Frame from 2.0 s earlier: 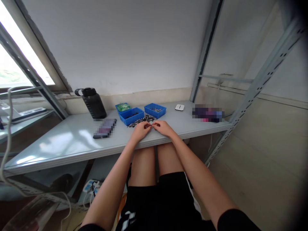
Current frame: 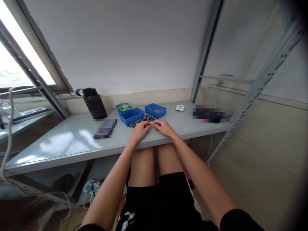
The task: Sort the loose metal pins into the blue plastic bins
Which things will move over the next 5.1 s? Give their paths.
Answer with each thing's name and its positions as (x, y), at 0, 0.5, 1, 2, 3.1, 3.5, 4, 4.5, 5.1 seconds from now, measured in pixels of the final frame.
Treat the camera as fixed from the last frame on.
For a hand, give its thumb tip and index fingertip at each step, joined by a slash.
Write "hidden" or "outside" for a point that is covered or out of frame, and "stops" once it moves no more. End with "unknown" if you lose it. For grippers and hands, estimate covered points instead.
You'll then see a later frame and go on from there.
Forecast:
thin metal pin: (152, 123) (151, 124) (157, 112) hidden hidden hidden hidden hidden hidden
right hand: (153, 124)/(152, 126) (153, 125)/(153, 127) (158, 112)/(157, 109) (152, 122)/(152, 122) stops

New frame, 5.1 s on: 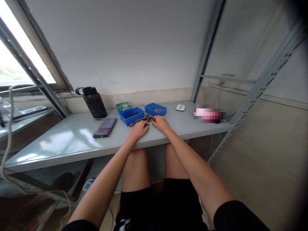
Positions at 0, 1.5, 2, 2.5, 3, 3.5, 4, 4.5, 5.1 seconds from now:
right hand: (153, 121)/(153, 121) (152, 122)/(150, 122) (151, 123)/(147, 123) (151, 123)/(146, 124) (151, 123)/(146, 121) (151, 122)/(148, 122) stops

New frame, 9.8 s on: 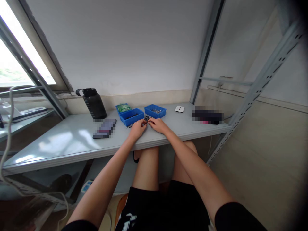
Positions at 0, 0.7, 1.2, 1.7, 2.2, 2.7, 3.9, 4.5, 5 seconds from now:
left hand: (148, 124)/(147, 123) (140, 120)/(141, 119) (146, 124)/(144, 121) unknown

